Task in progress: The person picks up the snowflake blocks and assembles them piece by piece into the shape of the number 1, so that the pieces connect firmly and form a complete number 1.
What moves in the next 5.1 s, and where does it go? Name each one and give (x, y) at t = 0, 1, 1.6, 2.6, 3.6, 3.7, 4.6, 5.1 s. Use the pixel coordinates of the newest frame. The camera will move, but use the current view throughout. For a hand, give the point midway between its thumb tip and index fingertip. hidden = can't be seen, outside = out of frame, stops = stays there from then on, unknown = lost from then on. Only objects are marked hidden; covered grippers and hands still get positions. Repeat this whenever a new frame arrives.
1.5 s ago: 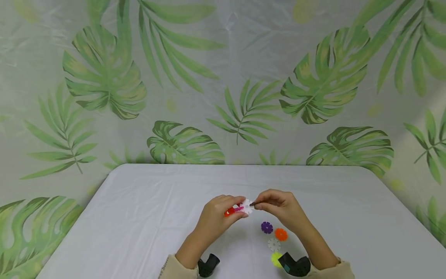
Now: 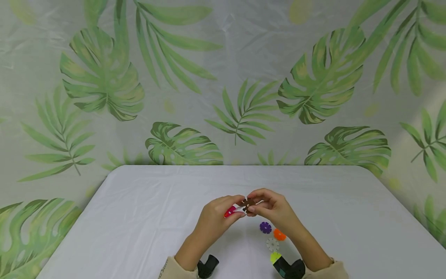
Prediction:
orange snowflake block: (279, 234) (279, 234) (279, 234) (279, 234) (282, 235) (282, 234) (286, 217) (277, 203)
right hand: (252, 202) (252, 203) (266, 201) (285, 222) (281, 231) (280, 231) (286, 214) (279, 201)

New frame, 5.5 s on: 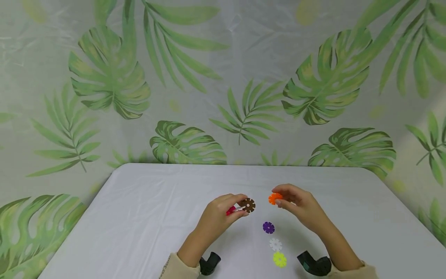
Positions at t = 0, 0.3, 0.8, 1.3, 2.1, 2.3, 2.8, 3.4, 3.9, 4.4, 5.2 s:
brown snowflake block: (248, 205) (248, 205) (249, 206) (249, 206) (250, 210) (250, 210) (249, 210) (244, 209) (243, 209) stops
orange snowflake block: (275, 199) (268, 199) (263, 202) (262, 203) (259, 207) (259, 207) (259, 206) (255, 206) (253, 207) (252, 209) (249, 206)
right hand: (276, 197) (270, 198) (265, 201) (264, 203) (262, 207) (262, 207) (261, 207) (259, 205) (258, 205) (257, 205) (274, 208)

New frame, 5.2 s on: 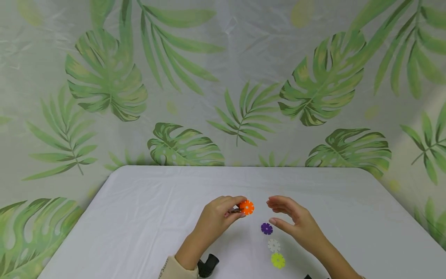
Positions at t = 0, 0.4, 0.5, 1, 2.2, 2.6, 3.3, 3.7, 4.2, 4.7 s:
neon yellow snowflake block: (277, 261) (277, 261) (277, 261) (277, 261) (280, 262) (279, 260) (280, 227) (278, 212) (269, 204) (262, 205)
right hand: (272, 209) (282, 225) (284, 231) (283, 248) (279, 259) (277, 257) (280, 225) (280, 211) (271, 202) (267, 204)

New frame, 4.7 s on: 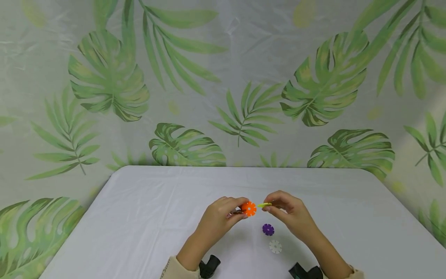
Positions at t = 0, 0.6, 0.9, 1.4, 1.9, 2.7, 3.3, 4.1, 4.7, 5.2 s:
neon yellow snowflake block: (264, 205) (263, 208) (261, 209) (261, 212) (262, 210) (260, 205) (259, 206) (258, 206) (255, 210) (254, 209)

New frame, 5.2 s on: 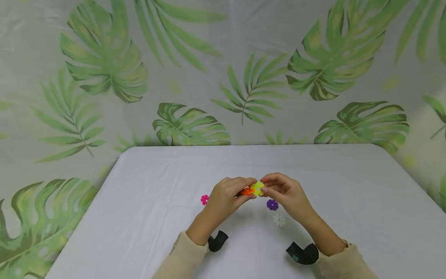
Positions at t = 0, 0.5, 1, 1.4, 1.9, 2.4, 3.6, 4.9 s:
purple snowflake block: (272, 205) (272, 205) (272, 205) (272, 205) (273, 205) (274, 199) (266, 187) (267, 192)
right hand: (265, 185) (274, 184) (274, 193) (270, 200) (273, 203) (275, 197) (274, 186) (272, 193)

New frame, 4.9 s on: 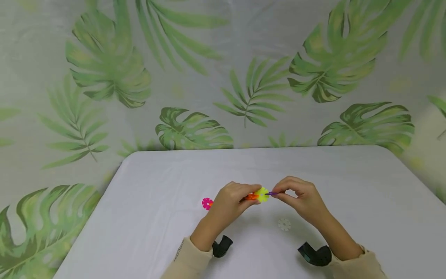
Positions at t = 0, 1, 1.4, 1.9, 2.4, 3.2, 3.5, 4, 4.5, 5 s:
orange snowflake block: (252, 197) (250, 195) (248, 196) (245, 200) (244, 200) stops
neon yellow snowflake block: (262, 195) (259, 193) (256, 193) (254, 196) (253, 195) stops
purple snowflake block: (272, 194) (269, 191) (267, 192) (264, 194) (262, 194) stops
white snowflake block: (284, 224) (284, 224) (284, 224) (284, 224) (284, 224) (284, 224) (284, 224) (283, 223) (284, 224) (290, 207)
right hand: (277, 196) (274, 193) (271, 193) (269, 193) (273, 187) (288, 204) (284, 213) (283, 220) (283, 221) (287, 203)

